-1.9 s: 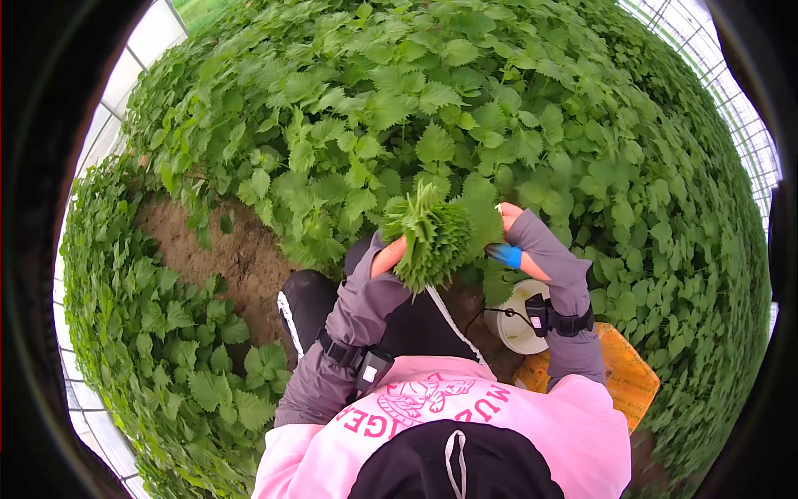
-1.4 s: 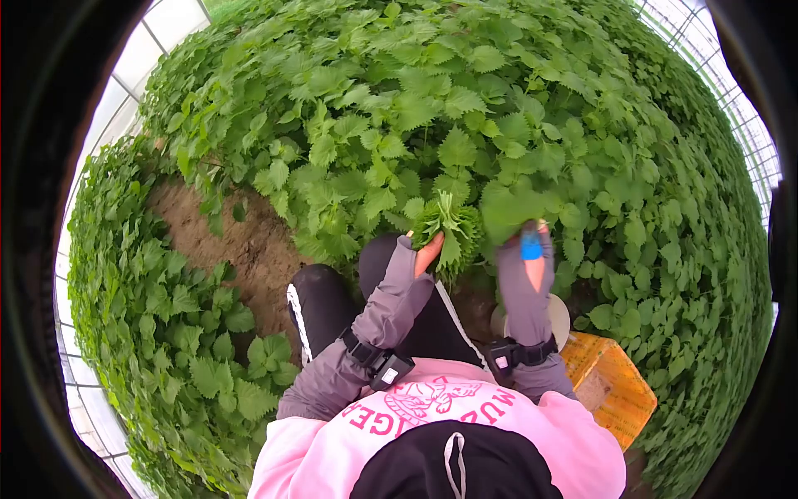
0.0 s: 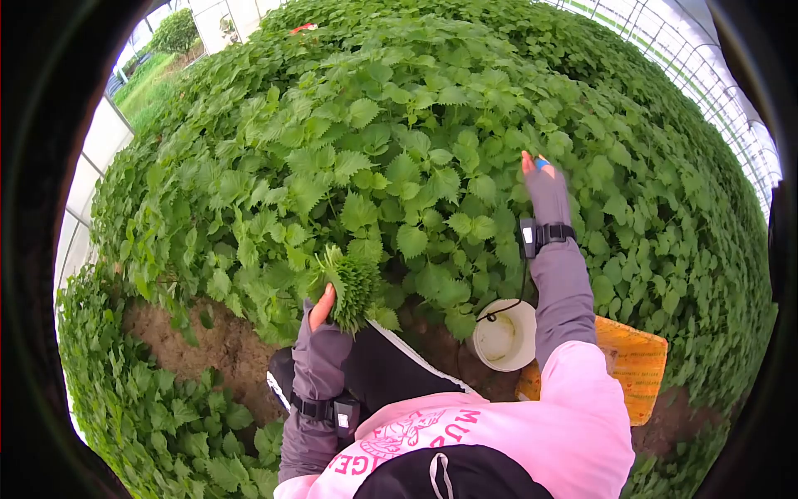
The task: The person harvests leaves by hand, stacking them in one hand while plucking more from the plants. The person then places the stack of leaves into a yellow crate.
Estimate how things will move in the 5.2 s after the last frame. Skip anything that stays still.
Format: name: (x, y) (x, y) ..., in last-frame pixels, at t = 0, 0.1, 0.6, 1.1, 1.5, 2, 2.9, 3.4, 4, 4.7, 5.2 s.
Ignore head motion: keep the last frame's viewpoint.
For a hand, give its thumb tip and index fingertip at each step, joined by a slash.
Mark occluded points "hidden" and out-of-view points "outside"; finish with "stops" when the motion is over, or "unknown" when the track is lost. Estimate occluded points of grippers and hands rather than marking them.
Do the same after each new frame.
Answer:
stack of green perilla leaves: (352, 287) (360, 287) (369, 292) (367, 296) (384, 292) (404, 311) (367, 304) (292, 323) (220, 364) (224, 364) (227, 367)
left hand: (325, 289)/(343, 281) (332, 290)/(351, 283) (350, 295)/(362, 289) (339, 305)/(362, 291) (366, 295)/(381, 286) (393, 300)/(397, 295) (370, 301)/(366, 290) (293, 333)/(278, 304) (220, 364)/(210, 352) (219, 365)/(220, 352) (221, 368)/(221, 354)
right hand: (536, 164)/(535, 152) (526, 166)/(524, 153) (511, 181)/(512, 188) (425, 284)/(421, 282) (414, 294)/(407, 278) (419, 309)/(414, 301) (379, 292)/(383, 284) (284, 295)/(286, 292) (222, 209)/(216, 205) (245, 209)/(248, 218) (247, 210)/(247, 213)

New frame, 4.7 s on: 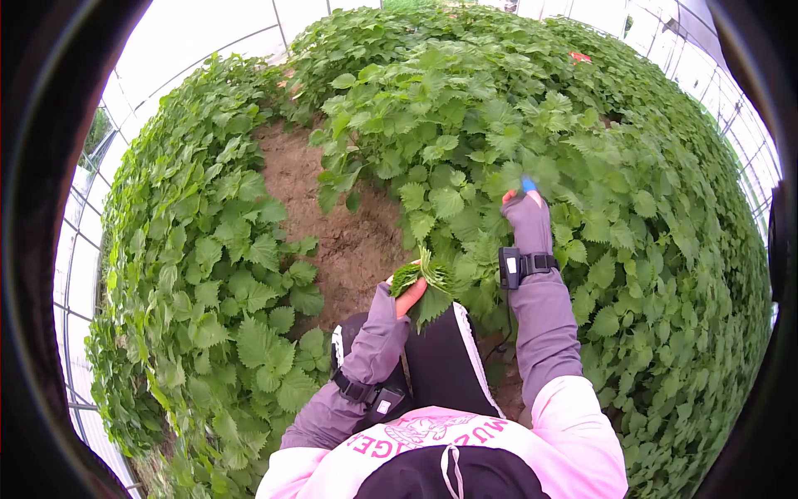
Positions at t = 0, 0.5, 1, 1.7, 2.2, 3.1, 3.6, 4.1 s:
stack of green perilla leaves: (423, 282) (422, 287) (418, 283) (409, 275) (404, 293) (413, 290) (413, 287) (408, 290)
left hand: (423, 281)/(423, 266) (421, 284)/(422, 269) (418, 280)/(420, 268) (410, 276)/(409, 262) (396, 282)/(405, 272) (410, 287)/(413, 280) (413, 287)/(415, 279) (407, 291)/(410, 283)
right hand: (529, 178)/(524, 186) (529, 180)/(524, 181) (523, 169)/(521, 166) (517, 169)/(508, 164) (409, 273)/(403, 270) (540, 205)/(537, 193) (523, 217)/(521, 205) (534, 207)/(535, 209)

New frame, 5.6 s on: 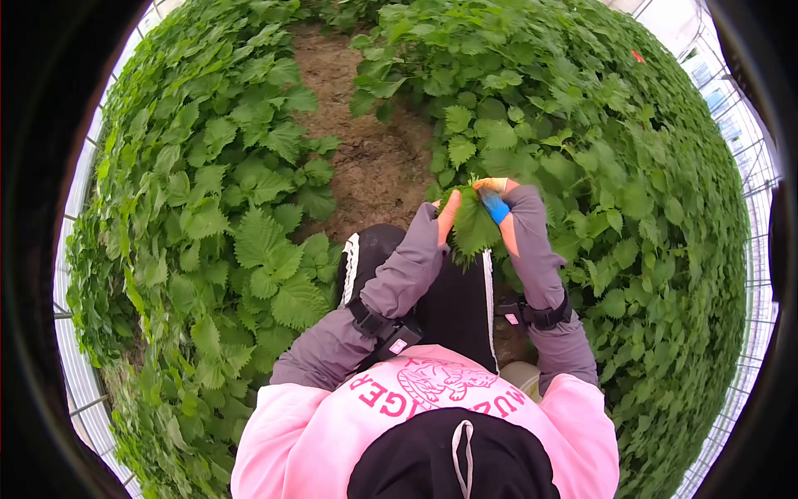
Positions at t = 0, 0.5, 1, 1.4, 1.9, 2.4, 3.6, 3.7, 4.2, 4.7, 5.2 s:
stack of green perilla leaves: (469, 217) (463, 213) (463, 211) (463, 211) (450, 202) (448, 219) (432, 202) (431, 202) (433, 205) (430, 209) (440, 231)
left hand: (462, 216)/(456, 210) (462, 211)/(465, 205) (462, 209)/(460, 205) (461, 210)/(461, 206) (450, 200)/(450, 195) (439, 199)/(446, 201) (428, 197)/(431, 194) (427, 197)/(431, 194) (428, 201)/(433, 199) (425, 201)/(429, 200) (442, 220)/(442, 204)
right hand: (486, 194)/(481, 188) (584, 157)/(578, 144) (556, 181)/(552, 169) (548, 181)/(548, 174) (548, 150)/(540, 151) (458, 185)/(459, 180) (503, 179)/(498, 177) (505, 180)/(501, 176) (517, 213)/(516, 210) (530, 210)/(530, 202) (452, 199)/(445, 198)

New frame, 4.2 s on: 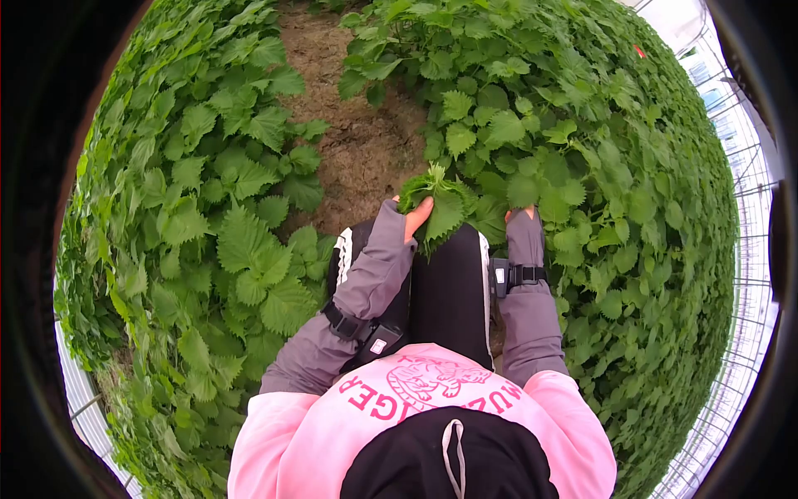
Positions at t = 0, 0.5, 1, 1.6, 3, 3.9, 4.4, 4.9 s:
stack of green perilla leaves: (435, 205) (431, 209) (444, 235) (435, 211) (431, 209) (479, 248) (477, 233) (467, 217)
left hand: (430, 200)/(435, 197) (427, 201)/(431, 198) (444, 221)/(444, 203) (436, 209)/(439, 199) (411, 203)/(439, 195) (469, 239)/(473, 217) (478, 233)/(481, 218) (464, 212)/(465, 206)
right hand: (518, 209)/(517, 205) (531, 206)/(531, 198) (462, 205)/(453, 202) (487, 179)/(479, 171) (505, 226)/(504, 218) (498, 253)/(501, 234) (500, 223)/(515, 188) (620, 151)/(623, 135)

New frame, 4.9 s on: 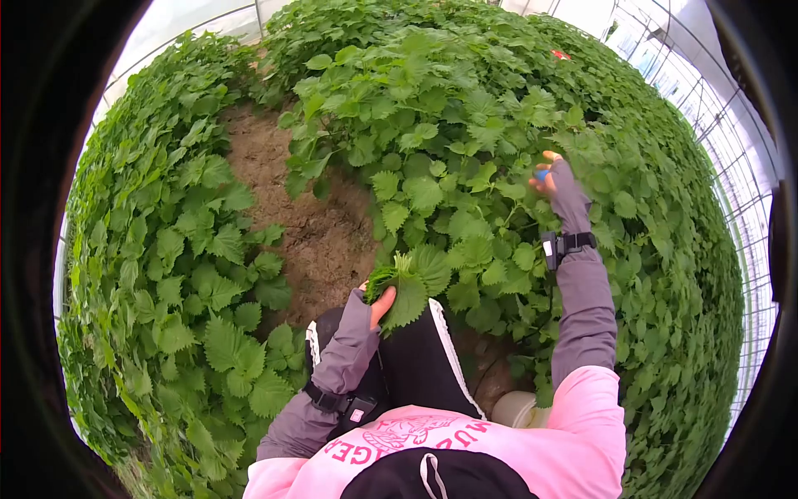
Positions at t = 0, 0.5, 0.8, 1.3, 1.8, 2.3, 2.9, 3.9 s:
stack of green perilla leaves: (399, 291) (406, 287) (405, 287) (387, 281) (388, 287) (383, 264) (388, 258) (375, 265)
left hand: (393, 288)/(396, 282) (401, 284)/(404, 277) (401, 283)/(405, 275) (389, 277)/(390, 265) (380, 275)/(393, 272) (379, 261)/(383, 256) (387, 257)/(390, 252) (350, 256)/(367, 251)
right hand: (542, 172)/(542, 155) (520, 193)/(518, 191) (512, 179)/(505, 184) (406, 258)/(399, 258) (388, 262)/(382, 259) (505, 115)/(506, 111) (461, 139)/(454, 140) (369, 237)/(363, 240)

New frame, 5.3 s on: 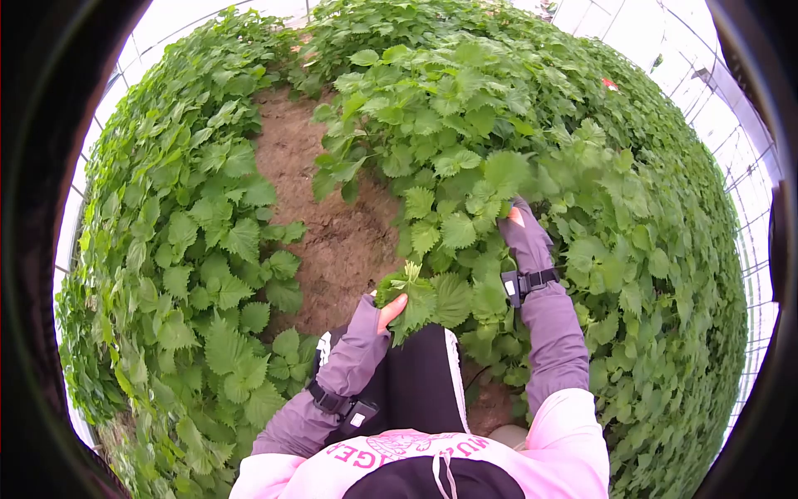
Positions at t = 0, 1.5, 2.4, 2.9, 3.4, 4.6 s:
stack of green perilla leaves: (407, 297) (394, 321) (410, 337) (390, 303) (391, 290) (390, 287)
left hand: (405, 298)/(410, 287) (379, 318)/(399, 306) (400, 334)/(405, 314) (386, 304)/(385, 292) (389, 290)/(388, 282) (389, 286)/(389, 278)
right hand: (503, 214)/(502, 199) (459, 328)/(448, 298) (421, 329)/(428, 322) (431, 248)/(428, 246) (502, 145)/(494, 141) (488, 198)/(486, 212)

